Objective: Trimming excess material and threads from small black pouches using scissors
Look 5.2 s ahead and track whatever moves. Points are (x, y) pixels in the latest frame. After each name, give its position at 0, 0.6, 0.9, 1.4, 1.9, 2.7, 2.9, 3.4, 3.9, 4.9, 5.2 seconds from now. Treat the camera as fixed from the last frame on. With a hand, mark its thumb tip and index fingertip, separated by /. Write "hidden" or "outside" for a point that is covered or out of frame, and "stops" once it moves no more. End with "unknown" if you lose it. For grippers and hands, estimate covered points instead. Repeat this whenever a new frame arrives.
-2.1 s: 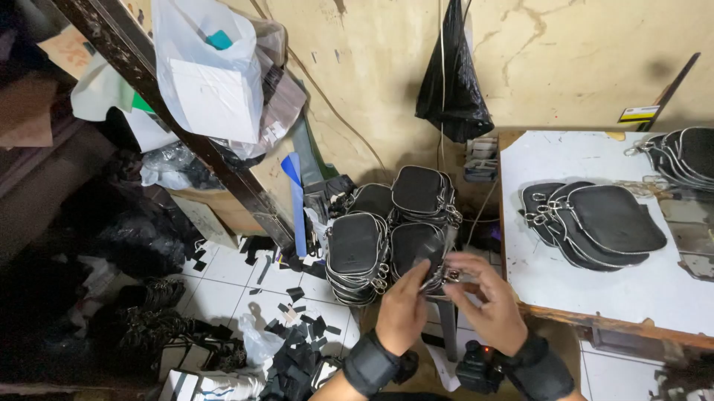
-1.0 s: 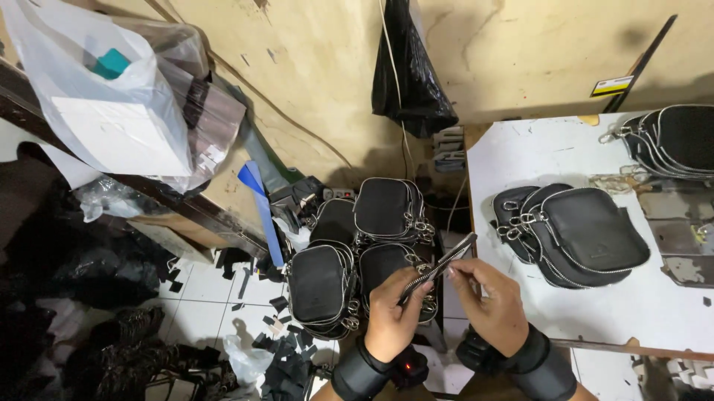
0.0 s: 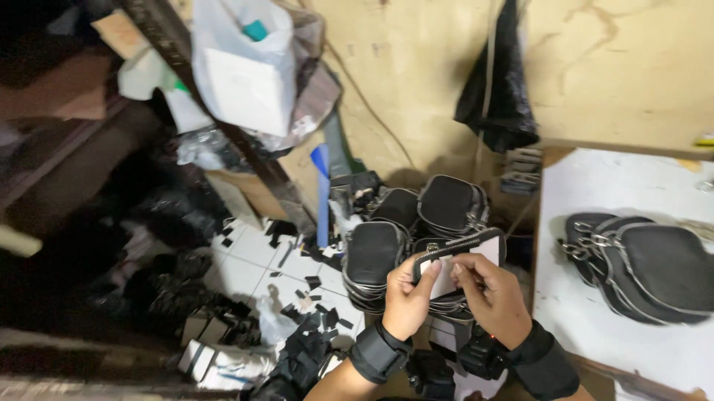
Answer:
black zip pouch with white panel: (457, 260) (378, 252) (372, 252) (369, 248) (391, 238) (403, 234) (407, 236) (407, 239) (401, 240) (412, 259) (415, 260)
left hand: (438, 263)/(445, 257) (372, 275)/(374, 261) (367, 279)/(366, 267) (368, 272)/(369, 256) (388, 255)/(389, 247) (399, 250)/(402, 243) (398, 248)/(408, 245) (402, 252)/(410, 245) (391, 253)/(396, 246) (397, 256)/(371, 231) (400, 254)/(402, 249)
right hand: (459, 271)/(449, 265) (383, 266)/(382, 254) (383, 264)/(381, 260) (383, 255)/(380, 250) (404, 243)/(402, 238) (415, 241)/(415, 236) (417, 242)/(418, 246) (416, 247)/(418, 251) (413, 251)/(412, 251) (441, 235)/(442, 214) (435, 240)/(436, 220)

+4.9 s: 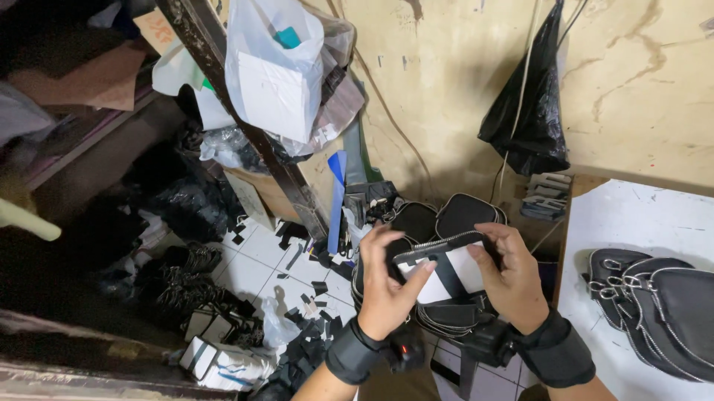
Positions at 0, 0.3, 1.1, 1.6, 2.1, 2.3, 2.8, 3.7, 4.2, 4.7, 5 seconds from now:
black zip pouch with white panel: (444, 271) (448, 272) (462, 281) (452, 275) (449, 270) (450, 268) (452, 270) (456, 272) (456, 270) (446, 259) (450, 260)
left hand: (430, 266)/(405, 238) (434, 264)/(435, 259) (442, 281)/(448, 281) (436, 272)/(425, 263) (437, 275)/(426, 259) (439, 275)/(428, 258) (441, 276)/(430, 259) (445, 277)/(432, 256) (443, 278)/(433, 259) (442, 280)/(437, 264) (441, 280)/(437, 265)
right hand: (475, 249)/(478, 228) (471, 253)/(473, 233) (486, 245)/(484, 239) (473, 246)/(471, 239) (454, 265)/(456, 263) (444, 272)/(447, 250) (449, 272)/(454, 244) (456, 270)/(449, 267) (459, 266)/(455, 250) (456, 268)/(455, 263) (451, 272)/(455, 270)

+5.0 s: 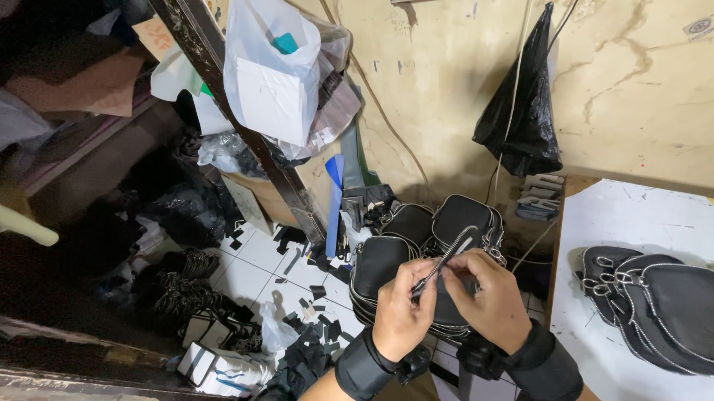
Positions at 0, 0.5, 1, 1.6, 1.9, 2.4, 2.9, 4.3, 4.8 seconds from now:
black zip pouch with white panel: (444, 261) (446, 262) (446, 265) (435, 250) (453, 278) (440, 275) (439, 285) (441, 268) (442, 270)
left hand: (435, 281)/(431, 266) (433, 280)/(430, 267) (430, 275)/(425, 263) (410, 263)/(376, 229) (437, 277)/(431, 239) (433, 271)/(434, 265) (436, 278)/(437, 267) (435, 280)/(445, 269) (435, 277)/(438, 264)
right hand: (446, 273)/(449, 271) (446, 274)/(447, 275) (446, 273)/(444, 276) (455, 270)/(463, 239) (470, 272)/(465, 253) (451, 275)/(448, 254) (451, 272)/(450, 258) (447, 274)/(450, 268) (457, 270)/(458, 265)

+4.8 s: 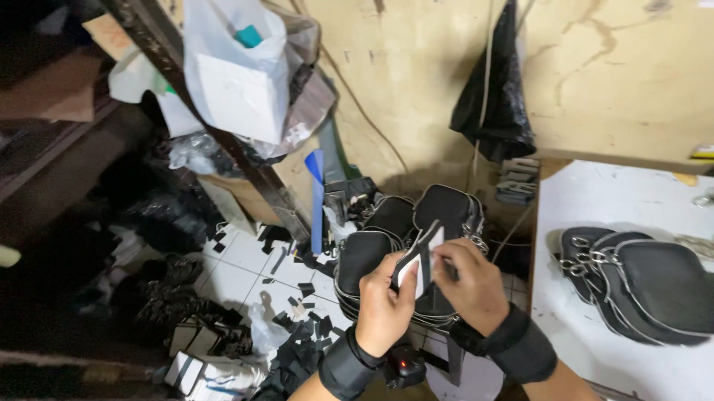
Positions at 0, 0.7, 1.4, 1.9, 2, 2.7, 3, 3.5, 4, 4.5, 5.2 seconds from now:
black zip pouch with white panel: (421, 260) (412, 268) (402, 274) (406, 277) (407, 278) (413, 276) (413, 276) (421, 274) (447, 262) (552, 220) (621, 200)
left hand: (413, 267)/(416, 254) (396, 263)/(392, 254) (392, 260)/(397, 251) (396, 261)/(401, 251) (400, 263)/(404, 254) (404, 262)/(408, 252) (407, 263)/(411, 252) (411, 257)/(413, 247) (419, 239)/(425, 229) (487, 223)/(480, 209) (529, 271)/(529, 260)
right hand: (435, 258)/(436, 253) (442, 248)/(453, 215) (404, 264)/(404, 254) (410, 265)/(409, 256) (410, 266)/(410, 258) (423, 264)/(421, 250) (420, 264)/(420, 260) (431, 261)/(435, 258) (483, 235)/(495, 221) (606, 213)/(605, 207) (671, 233)/(689, 227)

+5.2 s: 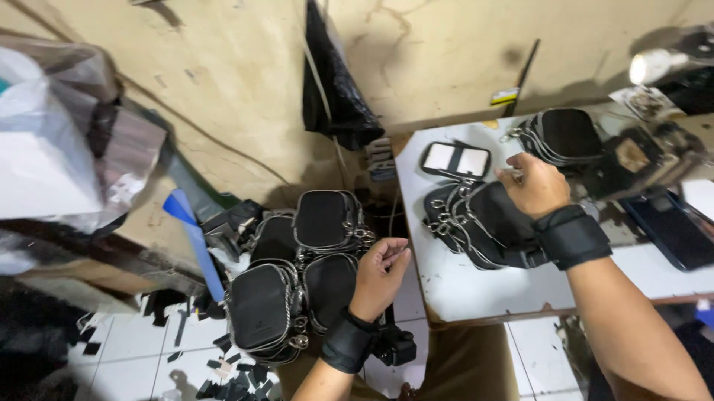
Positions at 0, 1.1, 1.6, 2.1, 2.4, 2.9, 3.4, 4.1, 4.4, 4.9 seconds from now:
black zip pouch with white panel: (504, 212) (504, 212) (504, 212) (504, 212) (504, 212) (504, 212) (504, 212) (504, 212) (504, 212) (457, 233)
large scissors with red handles: hidden hidden (674, 238) (665, 231) (650, 231) (697, 230) (672, 273) (537, 221) (538, 215) (523, 209)
dark smartphone: (674, 228) (649, 226) (635, 210) (637, 222) stops
left hand: (409, 253)/(406, 242) (463, 278)/(464, 268) (456, 280)/(458, 272) (459, 275)/(458, 265) (473, 275)/(470, 261) (477, 274)/(475, 261) (476, 260)/(472, 246) (471, 262)/(472, 249) (449, 266)/(448, 253) (415, 241)/(389, 202)
right hand: (500, 174)/(510, 164) (629, 263)/(683, 239) (595, 224)/(657, 222) (659, 256)/(667, 244) (633, 256)/(659, 238) (678, 244)/(702, 235) (649, 285)/(667, 281) (531, 243)/(539, 217) (529, 228)/(535, 210) (505, 236)/(511, 208)

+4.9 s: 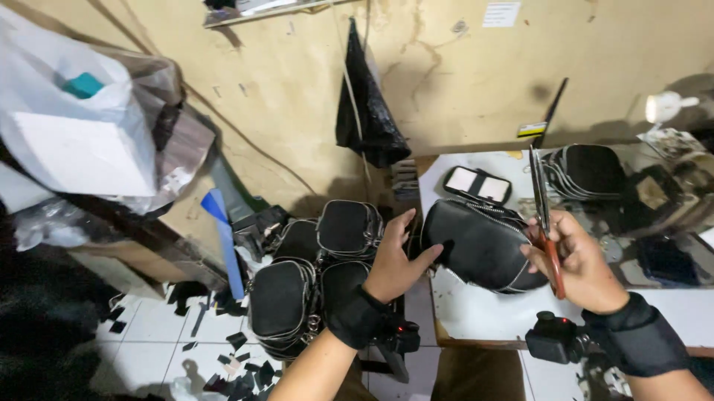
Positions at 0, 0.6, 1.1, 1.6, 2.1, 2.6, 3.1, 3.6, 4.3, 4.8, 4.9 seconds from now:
black zip pouch with white panel: (477, 245) (345, 266) (328, 274) (313, 265) (326, 247) (272, 257) (277, 259) (312, 261) (356, 287) stops
large scissors with red handles: (544, 228) (401, 286) (382, 293) (401, 262) (405, 223) (376, 321) (367, 327) (421, 292) (496, 254) (491, 269) (493, 266)
left hand: (436, 248)/(414, 210) (320, 268)/(320, 254) (303, 281)/(301, 263) (292, 287)/(296, 272) (253, 300)/(290, 259) (268, 295)/(243, 263) (275, 301)/(249, 271) (315, 284)/(300, 264) (347, 325)/(358, 296) (388, 325)/(396, 294) (394, 325)/(399, 294)
right hand: (525, 254)/(532, 226) (407, 306)/(388, 308) (377, 304)/(368, 305) (409, 264)/(384, 276) (369, 245)/(381, 229) (380, 336)/(366, 341) (372, 334)/(359, 351) (415, 313)/(408, 308) (485, 270)/(494, 253) (516, 268)/(510, 262) (520, 269)/(514, 265)

